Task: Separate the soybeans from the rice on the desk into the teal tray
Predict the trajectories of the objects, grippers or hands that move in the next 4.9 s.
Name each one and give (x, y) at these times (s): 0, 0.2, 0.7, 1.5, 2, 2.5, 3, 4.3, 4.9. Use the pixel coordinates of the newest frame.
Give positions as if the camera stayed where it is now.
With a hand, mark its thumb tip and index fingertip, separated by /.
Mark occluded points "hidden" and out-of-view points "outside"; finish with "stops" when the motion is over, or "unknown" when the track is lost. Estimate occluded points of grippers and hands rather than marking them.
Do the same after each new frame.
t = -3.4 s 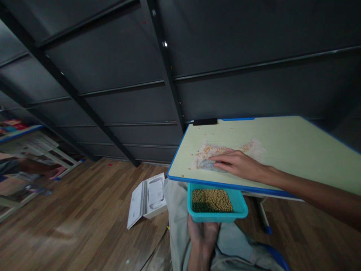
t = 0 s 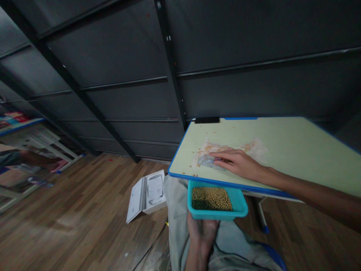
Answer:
clear plastic protractor: (209, 161) (209, 161) (207, 164) (203, 170) (203, 169) (215, 150) (230, 134) (218, 146) (216, 153)
right hand: (216, 163)/(207, 156) (215, 163)/(206, 156) (214, 165)/(205, 158) (212, 170)/(202, 163) (212, 169)/(203, 163) (221, 150)/(214, 144) (234, 134)/(231, 130) (224, 146)/(219, 143) (221, 151)/(215, 148)

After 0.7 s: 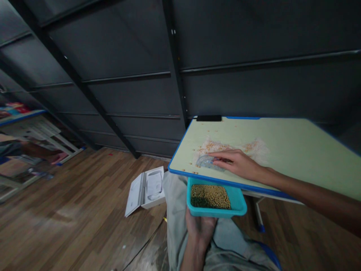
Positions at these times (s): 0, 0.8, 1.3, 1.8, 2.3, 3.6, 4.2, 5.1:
clear plastic protractor: (208, 162) (204, 167) (204, 167) (217, 148) (232, 133) (220, 144) (217, 151) (215, 158)
right hand: (215, 163)/(206, 156) (213, 167)/(204, 160) (213, 167)/(204, 160) (223, 148)/(216, 142) (236, 133)/(233, 129) (226, 144)/(221, 142) (223, 149)/(216, 146) (220, 156)/(213, 151)

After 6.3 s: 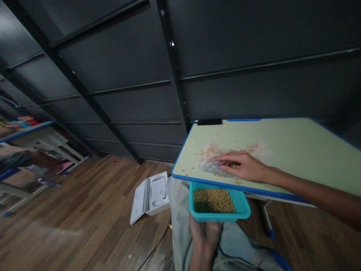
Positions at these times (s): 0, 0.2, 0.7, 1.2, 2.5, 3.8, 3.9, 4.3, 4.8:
clear plastic protractor: (214, 167) (213, 169) (213, 173) (213, 174) (219, 169) (220, 174) (220, 174) (223, 175) (219, 172)
right hand: (221, 167)/(212, 160) (221, 169)/(212, 162) (221, 173)/(212, 166) (221, 174)/(211, 167) (226, 167)/(216, 161) (228, 175)/(218, 168) (227, 174)/(217, 168) (229, 174)/(218, 168) (226, 170)/(216, 166)

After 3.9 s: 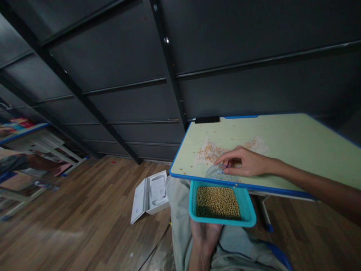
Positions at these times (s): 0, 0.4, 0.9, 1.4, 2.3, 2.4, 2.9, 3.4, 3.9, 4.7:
clear plastic protractor: (217, 172) (220, 173) (217, 170) (219, 152) (213, 162) (213, 163) (212, 168) (211, 169) (211, 170) (211, 172)
right hand: (225, 173)/(215, 166) (227, 172)/(216, 166) (223, 168)/(213, 164) (225, 152)/(215, 148) (220, 161)/(209, 157) (220, 162)/(209, 158) (219, 167)/(208, 162) (218, 168)/(208, 163) stops

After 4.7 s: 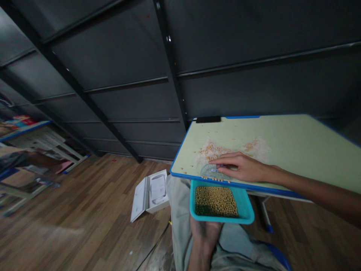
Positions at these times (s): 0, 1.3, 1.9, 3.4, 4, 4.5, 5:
clear plastic protractor: (212, 172) (216, 153) (219, 150) (211, 166) (215, 156) (213, 159) (212, 163)
right hand: (219, 170)/(207, 164) (222, 154)/(213, 148) (225, 149)/(217, 144) (219, 167)/(207, 162) (221, 156)/(212, 151) (220, 159)/(210, 154) (218, 163)/(208, 158)

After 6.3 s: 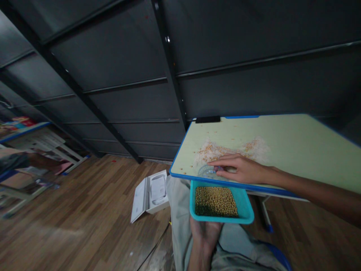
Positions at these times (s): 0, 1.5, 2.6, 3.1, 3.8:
clear plastic protractor: (209, 172) (212, 160) (211, 164) (210, 168) (209, 170)
right hand: (218, 173)/(206, 166) (219, 160)/(208, 154) (217, 165)/(206, 159) (218, 168)/(206, 163) (218, 171)/(206, 164)

